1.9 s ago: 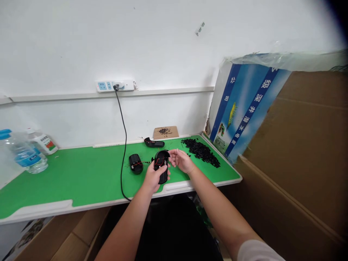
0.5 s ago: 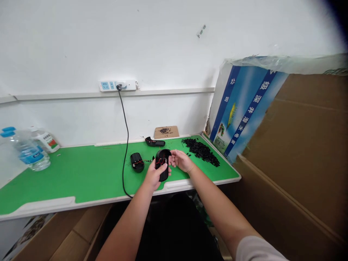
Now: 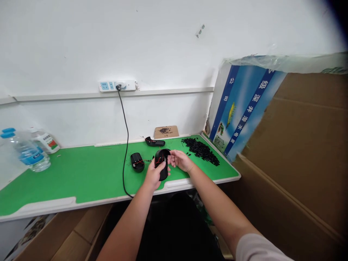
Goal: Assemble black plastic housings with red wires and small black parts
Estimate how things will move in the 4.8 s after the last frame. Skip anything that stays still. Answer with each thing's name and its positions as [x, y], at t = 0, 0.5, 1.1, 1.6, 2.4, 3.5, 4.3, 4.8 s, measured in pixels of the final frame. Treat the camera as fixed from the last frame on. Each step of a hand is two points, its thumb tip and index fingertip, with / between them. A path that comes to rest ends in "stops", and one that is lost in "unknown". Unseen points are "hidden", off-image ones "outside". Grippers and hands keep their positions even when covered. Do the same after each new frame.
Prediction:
black plastic housing with red wires: [162, 164] [159, 163] [158, 165] [162, 166] [161, 166] [158, 167] stops
left hand: [166, 162]/[164, 159] [162, 158]/[159, 157] [161, 159]/[159, 158] [162, 160]/[159, 157] [162, 161]/[159, 157] [161, 164]/[156, 159] [155, 160]/[154, 158] [157, 162]/[155, 159]
right hand: [173, 151]/[167, 155] [173, 150]/[167, 154] [170, 156]/[165, 155] [165, 167]/[164, 158] [164, 167]/[164, 168] [162, 168]/[161, 163] [159, 168]/[159, 160] [162, 169]/[163, 162]

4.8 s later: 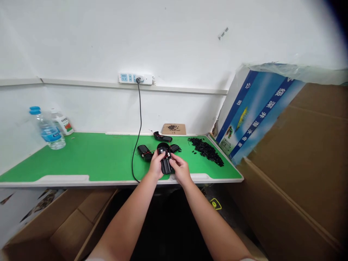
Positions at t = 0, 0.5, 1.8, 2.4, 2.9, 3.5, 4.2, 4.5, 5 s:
black plastic housing with red wires: [165, 158] [158, 162] [151, 179] [126, 176] [114, 165] [120, 157] stops
black plastic housing with red wires: [145, 153] [145, 153] [145, 153] [145, 153] [145, 156] [161, 164] [154, 171] [159, 165] [157, 166]
left hand: [165, 153]/[163, 150] [163, 162]/[157, 152] [158, 183]/[155, 171] [134, 167]/[130, 166] [122, 164]/[116, 159] [128, 156]/[124, 150] [159, 176]/[153, 168] [166, 168]/[161, 162] [162, 168]/[160, 163]
right hand: [169, 160]/[170, 154] [173, 158]/[170, 155] [162, 182]/[160, 189] [159, 175]/[157, 172] [148, 164]/[149, 163] [171, 173]/[176, 172] [174, 167]/[171, 162] stops

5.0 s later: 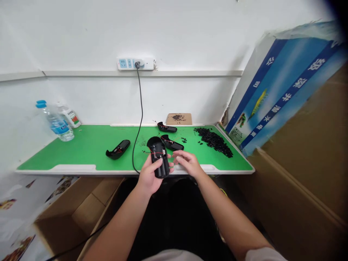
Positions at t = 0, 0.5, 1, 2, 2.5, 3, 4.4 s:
black plastic housing with red wires: [159, 157] [161, 164] [160, 167] [166, 161] [174, 163] [175, 164] [177, 166]
left hand: [163, 159]/[161, 153] [169, 167]/[160, 156] [168, 170]/[161, 159] [167, 169]/[159, 154] [163, 172]/[168, 156] [163, 174]/[168, 157] [167, 176]/[169, 157]
right hand: [176, 159]/[172, 154] [172, 169]/[169, 157] [173, 173]/[170, 158] [174, 165]/[169, 163] [171, 166]/[172, 166] [171, 165]/[173, 168] [173, 168]/[173, 166]

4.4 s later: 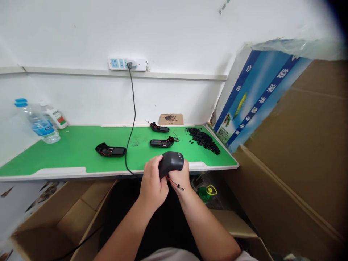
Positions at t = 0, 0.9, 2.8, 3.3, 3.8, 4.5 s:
black plastic housing with red wires: [170, 164] [169, 153] [155, 143] [153, 148] [156, 153] [156, 153]
left hand: [161, 175]/[162, 156] [168, 159]/[165, 147] [154, 149]/[154, 145] [153, 147]/[151, 145] [153, 150]/[150, 145] [151, 151]/[149, 146]
right hand: [166, 167]/[166, 165] [167, 155]/[167, 152] [147, 153]/[147, 153] [154, 156]/[150, 143] [159, 161]/[157, 153] [160, 159]/[156, 155]

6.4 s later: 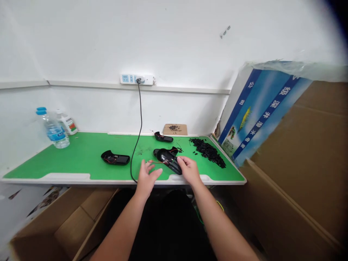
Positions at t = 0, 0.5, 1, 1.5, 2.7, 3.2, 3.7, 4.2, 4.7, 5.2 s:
black plastic housing with red wires: [168, 160] [181, 170] [180, 167] [180, 169] [179, 167] [179, 168] [177, 162] [171, 165] stops
small black plastic part: hidden hidden hidden hidden hidden [180, 148] [192, 148] hidden hidden hidden
left hand: [160, 168]/[147, 157] [178, 170]/[179, 168] [176, 165]/[176, 160] [175, 167]/[176, 162] [176, 165]/[176, 162] [175, 165]/[176, 161] [172, 162]/[173, 157] [172, 165]/[174, 157] stops
right hand: [178, 158]/[175, 159] [183, 160]/[182, 164] [190, 153]/[192, 159] [178, 148]/[181, 150] [182, 148]/[182, 151] [179, 148]/[181, 150] [191, 145]/[192, 147] [172, 160]/[171, 161] stops

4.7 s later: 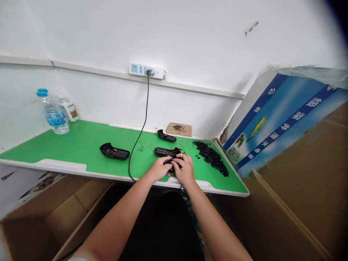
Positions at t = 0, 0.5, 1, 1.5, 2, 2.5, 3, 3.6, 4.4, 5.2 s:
small black plastic part: hidden hidden [186, 157] [192, 156] [190, 156] [189, 156] [178, 159] hidden hidden hidden
right hand: [174, 161]/[172, 161] [174, 161]/[172, 161] [188, 159]/[188, 159] [194, 156]/[191, 155] [192, 156]/[190, 156] [191, 157]/[188, 157] [180, 160]/[179, 159] [175, 162]/[173, 163] [174, 163]/[172, 164] [174, 162]/[175, 157]

